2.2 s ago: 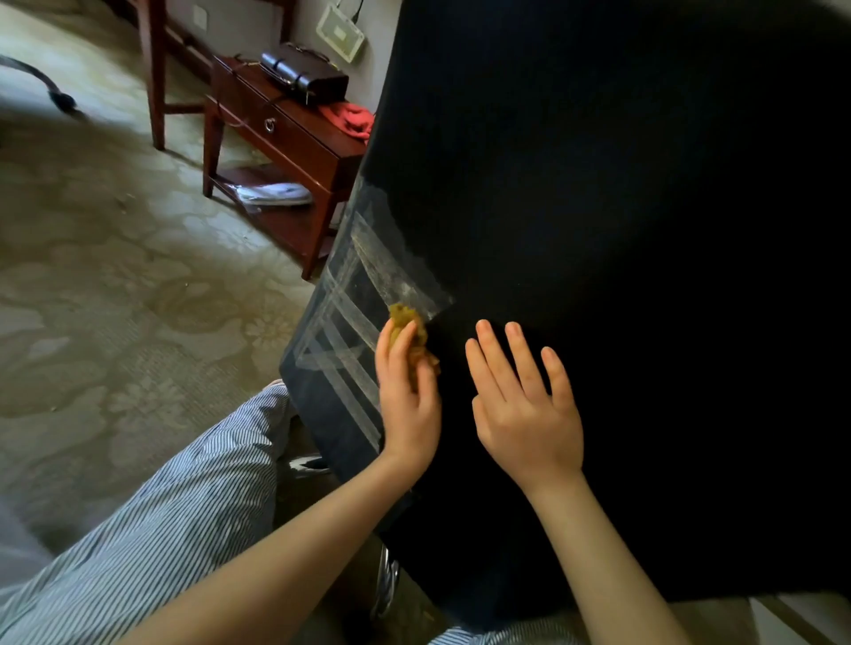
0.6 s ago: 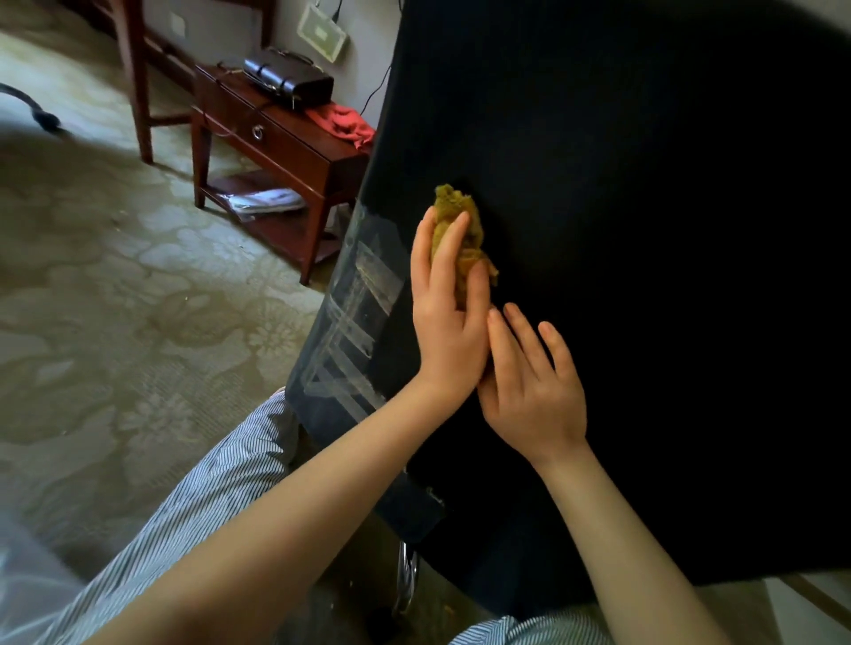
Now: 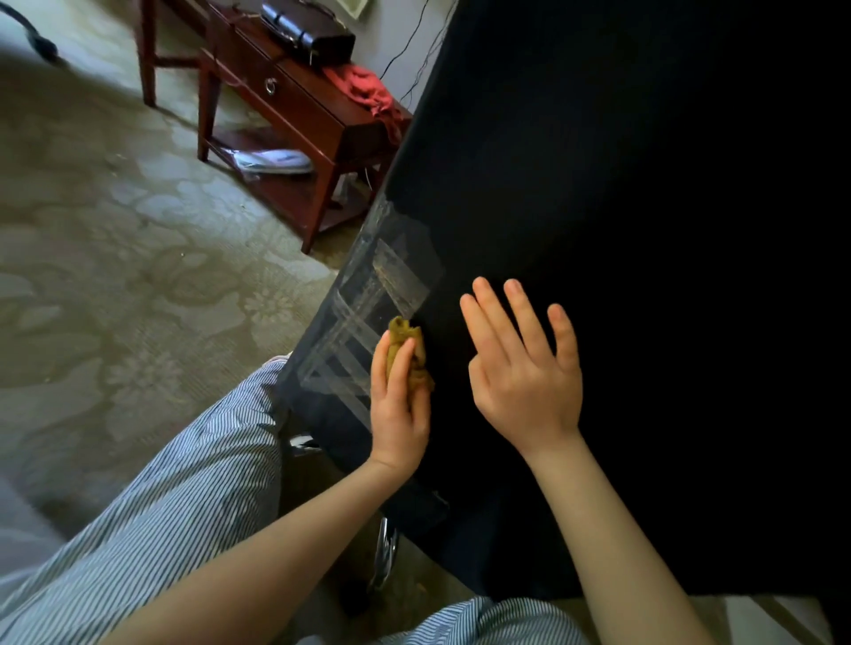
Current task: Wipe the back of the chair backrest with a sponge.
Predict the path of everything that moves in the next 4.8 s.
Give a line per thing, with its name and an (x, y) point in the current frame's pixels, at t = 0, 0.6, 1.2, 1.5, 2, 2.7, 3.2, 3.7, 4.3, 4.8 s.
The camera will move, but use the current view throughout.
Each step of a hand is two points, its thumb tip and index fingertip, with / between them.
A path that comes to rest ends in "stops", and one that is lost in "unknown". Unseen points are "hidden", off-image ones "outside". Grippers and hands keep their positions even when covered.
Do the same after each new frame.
yellow sponge cloth: (408, 350) (450, 186) (365, 307) (352, 316) (444, 215) (415, 204) (338, 299) (381, 211) (303, 322) (336, 275)
left hand: (418, 376)/(408, 331) (465, 223)/(448, 169) (378, 332)/(366, 286) (373, 339)/(350, 291) (454, 261)/(447, 196) (438, 241)/(414, 178) (349, 320)/(331, 274) (376, 228)/(379, 200) (307, 329)/(304, 313) (345, 296)/(333, 260)
right hand: (493, 332)/(477, 283) (475, 321)/(496, 266) (488, 342)/(480, 303) (490, 348)/(480, 309) (497, 357)/(488, 319) (457, 315)/(445, 260) (453, 302)/(436, 255) (447, 299)/(435, 258) (418, 277)/(411, 251) (387, 344)/(381, 300)

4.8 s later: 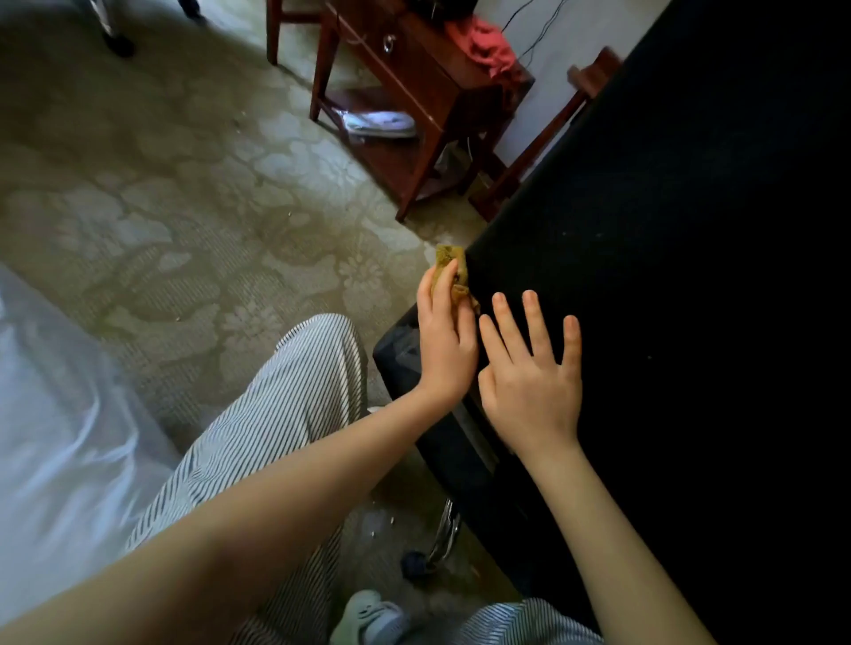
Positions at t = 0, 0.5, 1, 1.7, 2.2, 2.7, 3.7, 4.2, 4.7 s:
yellow sponge cloth: (455, 274) (382, 325) (390, 328) (473, 323) (386, 383) (438, 380) (452, 396) (467, 410) (484, 426)
left hand: (462, 298)/(453, 257) (387, 341)/(382, 321) (400, 340)/(389, 322) (481, 353)/(476, 317) (398, 396)/(383, 372) (452, 389)/(437, 358) (463, 424)/(454, 386) (417, 450)/(402, 434) (515, 449)/(502, 407)
right hand: (502, 356)/(500, 308) (490, 341)/(485, 297) (489, 325)/(485, 289) (526, 382)/(524, 336) (521, 374)/(515, 331) (532, 413)/(536, 366) (592, 430)/(579, 377) (583, 426)/(570, 376) (567, 438)/(554, 384)

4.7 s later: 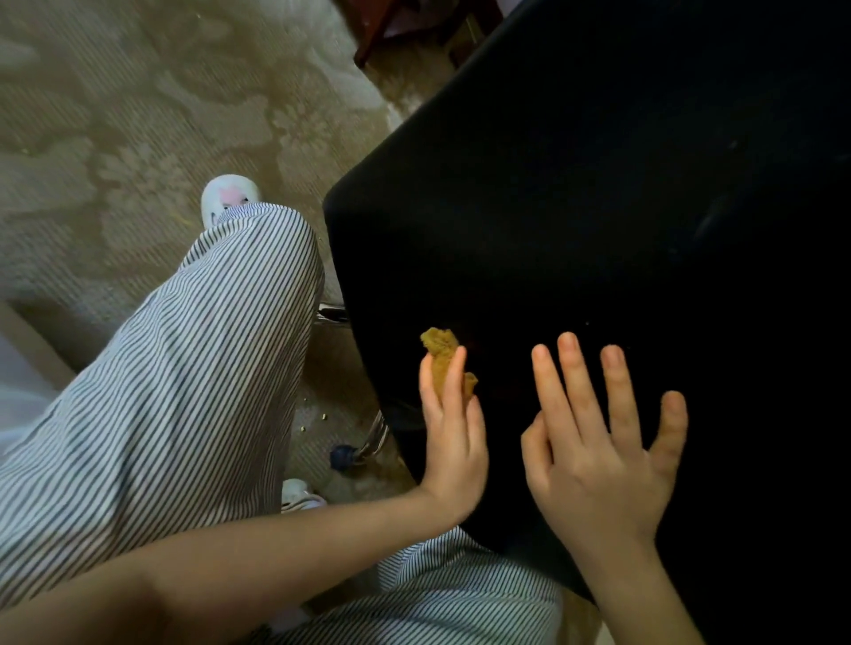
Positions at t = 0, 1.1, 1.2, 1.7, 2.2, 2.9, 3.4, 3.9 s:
yellow sponge cloth: (448, 362) (363, 360) (358, 364) (428, 350) (568, 174) (743, 358) outside (566, 219)
black office chair: (612, 266) (612, 266) (612, 266) (612, 266) (807, 309) outside outside (793, 336)
left hand: (480, 391)/(476, 343) (367, 380)/(351, 346) (362, 374)/(353, 351) (437, 374)/(430, 327) (569, 197)/(569, 121) (700, 393)/(809, 317) outside (539, 266)/(580, 183)
right hand: (556, 402)/(559, 335) (513, 447)/(523, 381) (509, 439)/(521, 375) (511, 431)/(526, 366) (618, 502)/(623, 418) outside unknown

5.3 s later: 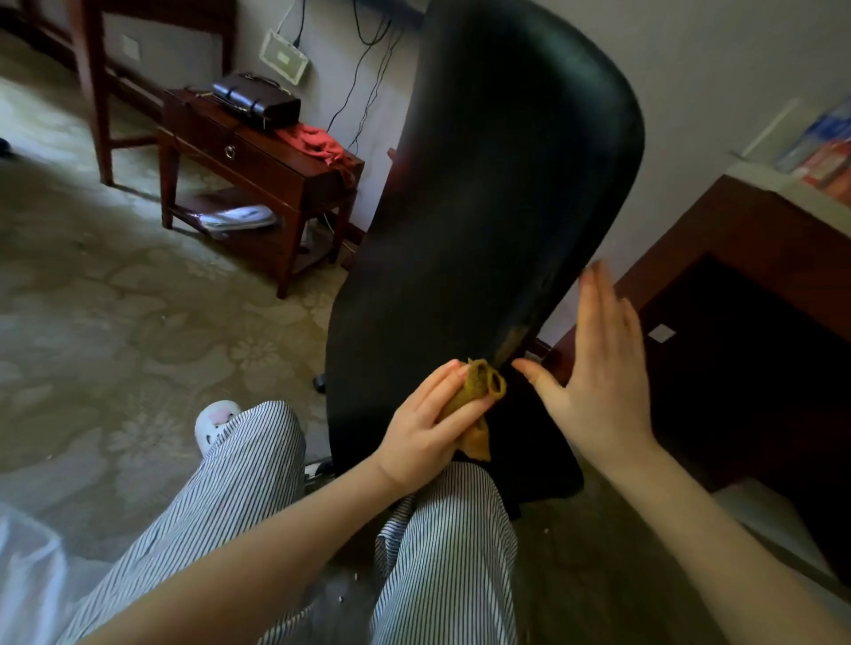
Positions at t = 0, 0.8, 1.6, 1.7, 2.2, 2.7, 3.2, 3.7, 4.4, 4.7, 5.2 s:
yellow sponge cloth: (475, 402) (388, 357) (413, 382) (414, 404) (434, 418) (448, 306) (437, 259) (418, 267) (377, 270) (440, 280) (383, 276)
black office chair: (459, 313) (428, 336) (454, 332) stops
left hand: (472, 405)/(484, 384) (397, 380)/(436, 359) (424, 372)/(438, 367) (427, 396)/(439, 391) (447, 411)/(454, 402) (445, 310)/(459, 281) (440, 269)/(458, 268) (432, 272)/(433, 280) (371, 287)/(379, 288) (441, 297)/(447, 298) (376, 288)/(388, 292)
right hand: (514, 352)/(582, 260) (485, 367)/(469, 317) (439, 415)/(437, 393) (425, 429)/(424, 408) (449, 416)/(451, 402) (456, 320)/(458, 310) (449, 296)/(468, 291) (439, 305)/(465, 291) (454, 312)/(466, 290) (467, 319)/(476, 295) (469, 322)/(483, 296)

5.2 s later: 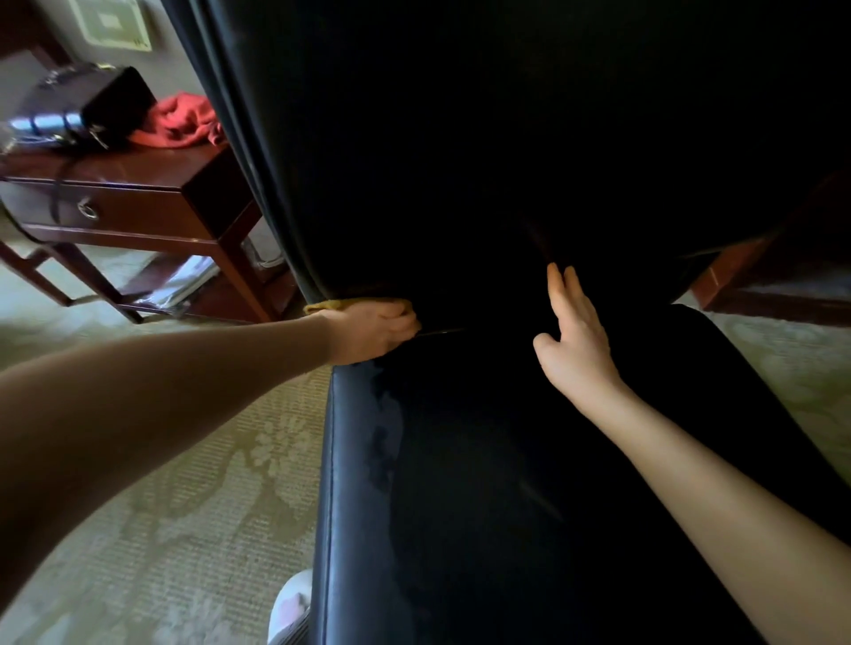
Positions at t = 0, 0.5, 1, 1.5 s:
yellow sponge cloth: (346, 306) (434, 288) (201, 325) (455, 447)
left hand: (345, 335)/(370, 328) (455, 316)/(465, 319) (285, 340)/(301, 331) (439, 419)/(488, 377)
right hand: (545, 333)/(552, 259) (525, 336)/(552, 261) (519, 340)/(545, 261) (522, 373)/(534, 299)

